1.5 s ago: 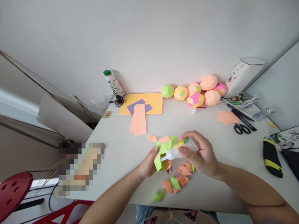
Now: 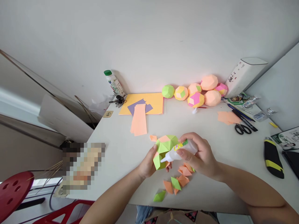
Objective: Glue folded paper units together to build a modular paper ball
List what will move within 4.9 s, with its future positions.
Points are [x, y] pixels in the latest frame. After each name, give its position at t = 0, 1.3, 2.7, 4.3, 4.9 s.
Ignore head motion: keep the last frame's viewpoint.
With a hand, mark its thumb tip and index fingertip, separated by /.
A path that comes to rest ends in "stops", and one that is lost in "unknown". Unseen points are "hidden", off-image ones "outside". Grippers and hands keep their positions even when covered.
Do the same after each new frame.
small white glue bottle: [181, 151] [185, 161] [184, 157] stops
left hand: [157, 143]/[173, 151] [152, 151]/[169, 143] [153, 156]/[174, 153] [152, 155]/[173, 149] [153, 156]/[172, 146]
right hand: [178, 150]/[180, 145] [181, 164]/[184, 153] [184, 160]/[184, 152] stops

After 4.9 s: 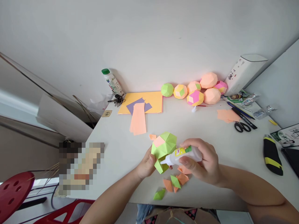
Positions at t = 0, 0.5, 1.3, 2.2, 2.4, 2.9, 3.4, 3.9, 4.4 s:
unfinished green and peach paper ball: [164, 150] [162, 152] [158, 156] [171, 151] [168, 150] [165, 149] [159, 142] [157, 142] [154, 151]
small white glue bottle: [183, 156] [182, 156] [200, 157] [188, 157] [187, 157] [202, 144] [212, 143] [210, 148] [207, 147]
right hand: [181, 159]/[181, 150] [180, 157]/[181, 150] [205, 160]/[201, 143] [183, 161]/[183, 147] [182, 162]/[182, 147] [212, 135]/[205, 136] [216, 134]/[217, 144] [212, 138]/[210, 143] [211, 137]/[208, 144]

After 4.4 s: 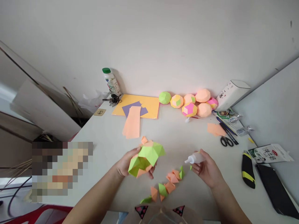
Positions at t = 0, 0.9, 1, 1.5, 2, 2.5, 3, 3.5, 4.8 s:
unfinished green and peach paper ball: [146, 159] [148, 158] [133, 164] [149, 147] [154, 147] [160, 153] [161, 154] stops
small white glue bottle: [195, 159] [182, 159] [191, 170] [175, 160] [192, 159] [174, 153] [172, 152] stops
pile of peach and green folded paper units: [166, 185] [168, 165] [167, 165] [169, 153] [165, 140] stops
folded green paper unit: [191, 167] hidden hidden hidden [184, 156] hidden hidden hidden hidden
left hand: [143, 148]/[157, 159] [141, 151]/[152, 156] [130, 152]/[143, 156] [144, 139]/[155, 142] [150, 139]/[163, 145] [151, 143]/[170, 151] [152, 144]/[170, 149] [154, 145]/[169, 148] [155, 145]/[170, 152]
right hand: [199, 149]/[196, 155] [184, 150]/[185, 157] [190, 156]/[190, 163] [176, 149]/[173, 154] [191, 149]/[191, 154] [174, 151]/[177, 145] [171, 149]/[174, 145] [171, 148]/[174, 146] [171, 147]/[172, 145]

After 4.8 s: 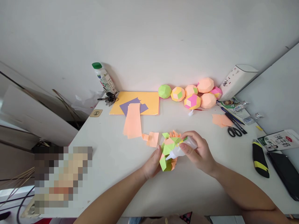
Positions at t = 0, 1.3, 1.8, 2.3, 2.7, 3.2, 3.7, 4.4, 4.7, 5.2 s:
unfinished green and peach paper ball: [170, 154] [167, 151] [159, 144] stops
small white glue bottle: [182, 148] [178, 146] [179, 142] [173, 142] [173, 142] [172, 145] [174, 148] [176, 148] [199, 135] [200, 140]
left hand: [161, 143]/[178, 149] [158, 141]/[176, 146] [146, 138]/[168, 139] [145, 138]/[165, 135] [145, 138]/[165, 135] [145, 138]/[165, 136] [146, 138]/[166, 136] [147, 137]/[165, 136] [146, 136]/[162, 136] [148, 135]/[164, 137]
right hand: [180, 144]/[181, 141] [178, 138]/[179, 138] [182, 131]/[180, 137] [177, 134]/[175, 138] [176, 135]/[175, 139] [174, 135]/[175, 144] [175, 136]/[177, 145] [179, 134]/[176, 142] [204, 129]/[197, 132] [202, 147]/[198, 137]

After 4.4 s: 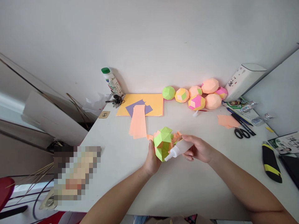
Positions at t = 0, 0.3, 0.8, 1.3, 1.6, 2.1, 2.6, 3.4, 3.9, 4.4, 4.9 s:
small white glue bottle: [180, 148] [203, 136] [204, 139] [204, 143] [204, 140] [208, 134] [190, 133] [191, 142] [194, 146] [194, 148] [195, 150]
pile of peach and green folded paper units: [177, 138] [177, 138] [177, 138] [177, 138] [177, 138] [177, 138] [178, 145] [181, 140] stops
left hand: [152, 137]/[169, 136] [150, 136]/[166, 137] [153, 135]/[168, 138] [159, 141]/[171, 136] [154, 138]/[167, 136] [155, 137]/[169, 137] [155, 136]/[171, 138] [153, 137]/[169, 139] [153, 138]/[170, 144] stops
right hand: [183, 135]/[180, 143] [208, 129]/[202, 133] [207, 147]/[202, 137] [207, 153]/[200, 146] [206, 151]/[198, 144] [201, 139]/[194, 136] [187, 140]/[184, 139] [189, 150]/[186, 144] [200, 151]/[198, 148] [199, 153]/[201, 150] [199, 154]/[201, 152]

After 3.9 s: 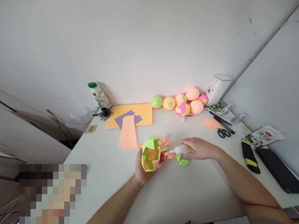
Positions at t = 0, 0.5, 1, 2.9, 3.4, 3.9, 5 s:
unfinished green and peach paper ball: [151, 154] [152, 156] [151, 155] [152, 159] [151, 160] [156, 156] [161, 158]
small white glue bottle: [181, 149] [181, 151] [182, 153] [183, 144] [188, 138] stops
folded peach paper unit: [169, 156] [170, 156] [169, 156] [169, 163] [169, 165] [169, 155] [170, 163]
left hand: [143, 147]/[160, 150] [144, 147]/[161, 151] [143, 147]/[161, 150] [145, 147]/[164, 153] [147, 147]/[165, 153] [147, 147]/[166, 149] [154, 154]/[164, 148]
right hand: [188, 154]/[187, 151] [187, 156]/[189, 153] [188, 157]/[189, 154] [186, 150]/[188, 147] [185, 144]/[190, 140] [172, 161]/[171, 155] [173, 162]/[171, 165]

